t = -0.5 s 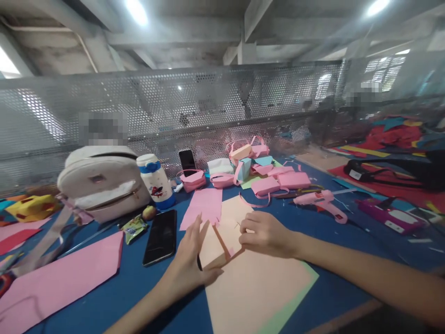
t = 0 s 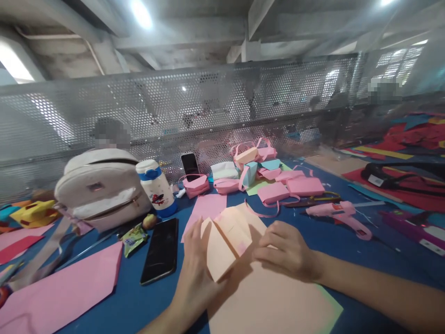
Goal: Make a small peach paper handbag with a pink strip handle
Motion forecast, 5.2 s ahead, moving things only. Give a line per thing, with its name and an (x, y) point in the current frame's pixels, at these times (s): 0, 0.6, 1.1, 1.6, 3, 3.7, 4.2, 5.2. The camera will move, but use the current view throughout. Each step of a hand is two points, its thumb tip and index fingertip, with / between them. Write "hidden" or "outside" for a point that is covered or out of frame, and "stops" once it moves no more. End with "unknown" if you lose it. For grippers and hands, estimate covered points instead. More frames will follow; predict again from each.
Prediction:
peach paper handbag: (225, 242) (232, 248) (235, 248) (233, 248) (218, 236) (218, 237) (219, 239) (232, 247)
left hand: (225, 260)/(201, 219) (242, 265)/(211, 224) (238, 268)/(219, 241) (235, 265)/(217, 240) (220, 252)/(197, 218) (218, 252)/(198, 217) (220, 255)/(199, 218) (228, 272)/(216, 235)
right hand: (256, 254)/(256, 259) (243, 254)/(251, 259) (245, 250)/(250, 252) (244, 254)/(252, 252) (249, 240)/(254, 245) (250, 245)/(257, 249) (258, 245)/(263, 251) (252, 231)/(259, 247)

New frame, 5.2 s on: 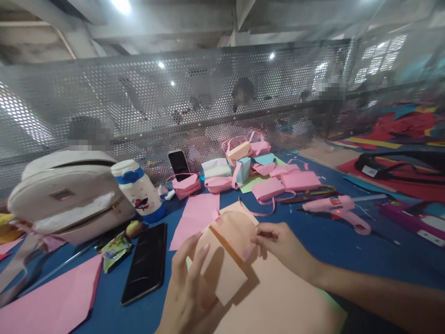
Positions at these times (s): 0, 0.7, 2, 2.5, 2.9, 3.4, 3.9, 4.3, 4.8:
peach paper handbag: (227, 252) (222, 246) (204, 236) (209, 252) (212, 251) (225, 255) (224, 254) (222, 251) (209, 241)
left hand: (222, 283)/(205, 246) (216, 272)/(197, 232) (207, 258)/(177, 221) (206, 266)/(192, 258) (213, 272)/(187, 241) (225, 279)/(201, 250) (224, 280)/(200, 249) (217, 273)/(196, 243) (209, 263)/(186, 227)
right hand: (247, 236)/(255, 252) (248, 234)/(256, 245) (280, 265)/(292, 280) (248, 250)/(251, 251) (231, 252)/(241, 253) (235, 254)/(241, 249) (236, 255)/(241, 249) (235, 250)/(240, 251) (237, 250)/(242, 251)

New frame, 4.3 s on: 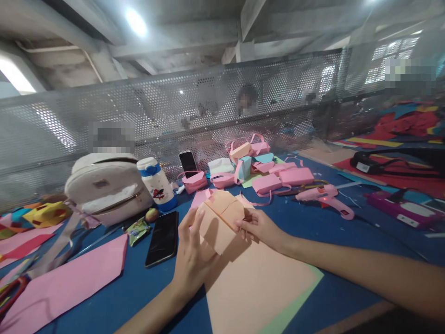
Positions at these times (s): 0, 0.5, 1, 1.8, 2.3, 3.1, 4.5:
peach paper handbag: (222, 219) (212, 214) (213, 215) (216, 225) stops
left hand: (218, 241)/(203, 211) (213, 234)/(195, 204) (213, 236)/(196, 204) (241, 271)/(238, 270) (241, 270)/(236, 270) (241, 275)/(238, 275) (242, 273)/(240, 273)
right hand: (232, 221)/(238, 226) (234, 222)/(239, 227) (236, 235)/(241, 238) (242, 268)/(243, 272) (238, 271)/(243, 272) (242, 271)/(242, 274) (234, 275)/(246, 271)

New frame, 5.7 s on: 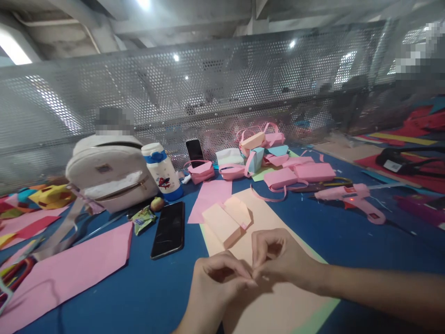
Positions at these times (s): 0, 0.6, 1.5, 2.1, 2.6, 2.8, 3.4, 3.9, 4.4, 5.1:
peach paper handbag: (227, 221) (227, 221) (224, 215) (228, 220) (221, 217) (223, 211) (227, 220) (242, 237) (237, 238) (238, 240)
pink paper strip: (269, 199) (269, 199) (269, 199) (269, 199) (269, 199) (269, 199) (269, 199) (269, 199) (259, 198) (248, 200)
left hand: (256, 280)/(250, 282) (244, 265)/(243, 273) (215, 238)/(201, 197) (212, 231)/(197, 201) unknown
right hand: (250, 282)/(264, 271) (256, 259)/(253, 259) (250, 212)/(248, 217) (264, 196)/(252, 193) (254, 227)/(247, 220) (255, 226)/(253, 224) (250, 208)/(253, 216) (243, 203)/(242, 208) (264, 196)/(265, 199) (254, 193)/(252, 197)

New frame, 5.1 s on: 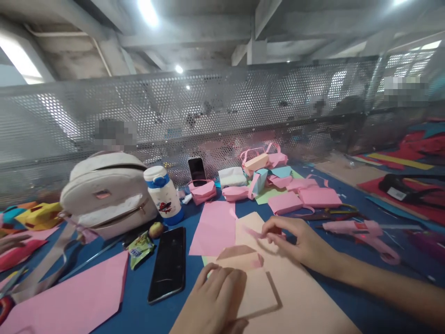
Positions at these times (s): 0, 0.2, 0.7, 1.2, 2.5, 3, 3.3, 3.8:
peach paper handbag: (247, 280) (235, 245) (211, 208) stops
pink paper strip: (258, 235) (263, 218) (244, 284) (252, 285) (259, 268) (254, 282) (250, 283) (250, 282)
left hand: (247, 308)/(247, 278) (220, 261)/(235, 246) (228, 248)/(237, 237) (248, 308)/(242, 292) (254, 282)/(259, 278) (245, 296)/(254, 296) (237, 296)/(246, 295) (232, 289)/(244, 291)
right hand: (267, 233)/(264, 237) (276, 224)/(271, 225) (260, 269)/(257, 277) (264, 269)/(258, 272) (262, 272)/(256, 270) (262, 278)/(259, 284) (259, 277)/(250, 276) (264, 274)/(253, 271)

